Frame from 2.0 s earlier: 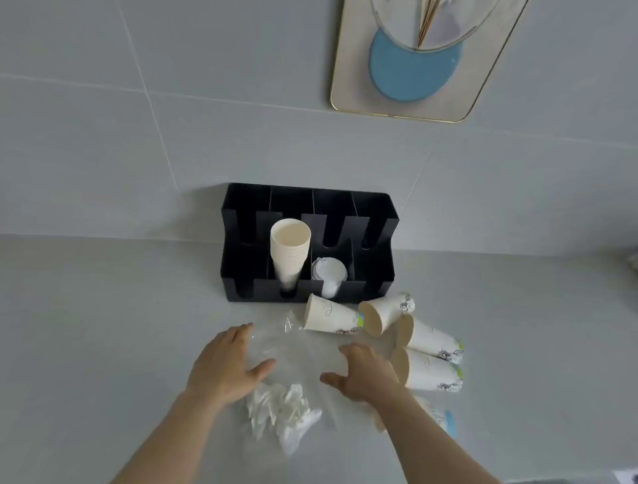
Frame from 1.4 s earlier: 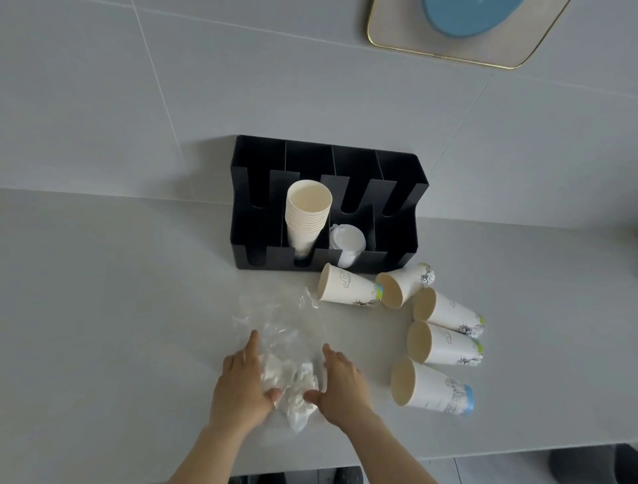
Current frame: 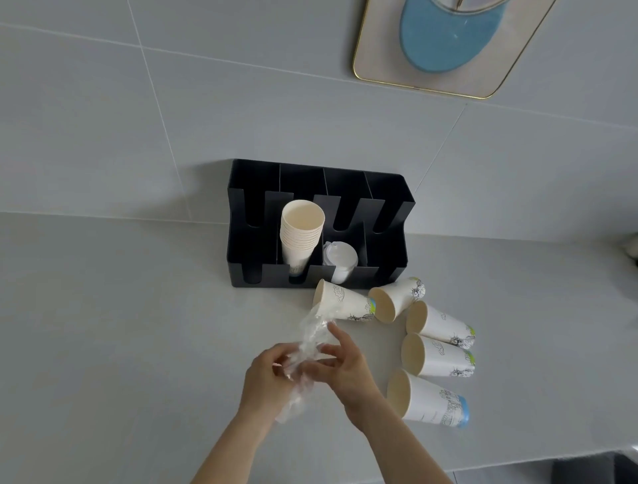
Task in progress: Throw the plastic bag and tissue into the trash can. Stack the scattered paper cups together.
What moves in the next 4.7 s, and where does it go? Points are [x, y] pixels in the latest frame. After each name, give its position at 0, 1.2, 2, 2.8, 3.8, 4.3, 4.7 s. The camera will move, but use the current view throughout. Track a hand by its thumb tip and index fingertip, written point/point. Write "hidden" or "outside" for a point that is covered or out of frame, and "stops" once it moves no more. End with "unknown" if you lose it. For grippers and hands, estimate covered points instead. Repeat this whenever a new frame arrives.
clear plastic bag and white tissue: [302, 364] [308, 352] outside outside outside outside hidden
left hand: [306, 368]/[305, 349] [310, 341]/[293, 333] outside outside outside outside outside
right hand: [300, 370]/[325, 327] [314, 377]/[316, 345] outside outside outside outside outside

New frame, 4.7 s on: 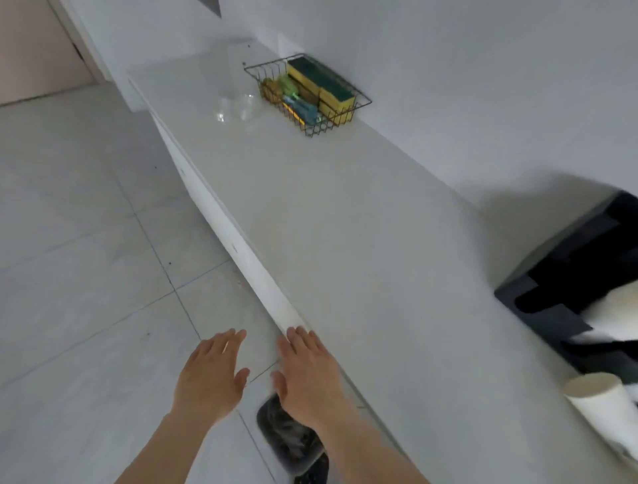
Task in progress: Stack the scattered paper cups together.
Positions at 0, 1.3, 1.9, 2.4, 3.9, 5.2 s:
left hand: [249, 363]/[240, 324] outside outside outside outside outside
right hand: [274, 366]/[282, 329] outside outside outside outside outside

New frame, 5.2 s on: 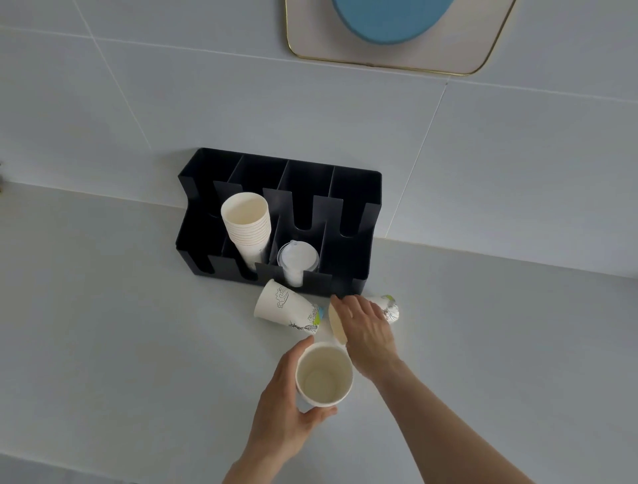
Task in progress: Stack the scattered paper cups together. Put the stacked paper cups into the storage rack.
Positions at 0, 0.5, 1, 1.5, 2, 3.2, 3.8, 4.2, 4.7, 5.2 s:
paper cup with blue base: [323, 381] [327, 377] [321, 399] [314, 396] [245, 380] [282, 374] [285, 377] [286, 375] [284, 370] [260, 258]
paper cup with dark print: [365, 314] [398, 296] [332, 375] [319, 371] [228, 345] hidden hidden hidden hidden hidden
paper cup with blue-green base: [287, 307] [287, 307] [287, 307] [287, 307] [273, 304] [261, 322] [283, 347] [284, 346] [284, 342] [265, 207]
left hand: [338, 411]/[312, 341] [340, 406]/[315, 337] [334, 402]/[317, 336] [336, 406]/[308, 333] [272, 384]/[235, 324] [298, 383]/[272, 332] [253, 390]/[246, 345] [258, 345]/[267, 348] [262, 339]/[270, 340] [242, 195]/[248, 211]
right hand: [354, 341]/[337, 295] [378, 312]/[424, 263] [318, 403]/[342, 329] [327, 371]/[351, 323] [275, 323]/[282, 284] [280, 361]/[294, 307] [312, 365]/[319, 316] [309, 345]/[313, 354] [311, 344]/[307, 345] [292, 205]/[289, 214]

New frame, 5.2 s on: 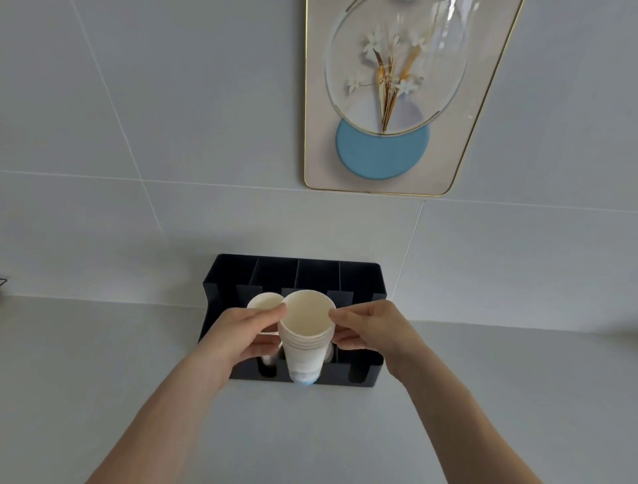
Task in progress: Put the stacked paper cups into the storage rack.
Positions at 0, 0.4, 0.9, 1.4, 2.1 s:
paper cup with blue base: [306, 362] [268, 284] [260, 305] hidden hidden
paper cup with blue-green base: [307, 315] [272, 239] [263, 271] [267, 296] [265, 297]
left hand: [288, 307]/[288, 318] [252, 227]/[254, 242] [247, 264]/[249, 274] [249, 295]/[253, 297] [243, 296]/[252, 299]
right hand: [330, 312]/[327, 319] [294, 234]/[296, 245] [282, 268]/[282, 274] [285, 298]/[283, 297] [286, 303]/[282, 310]

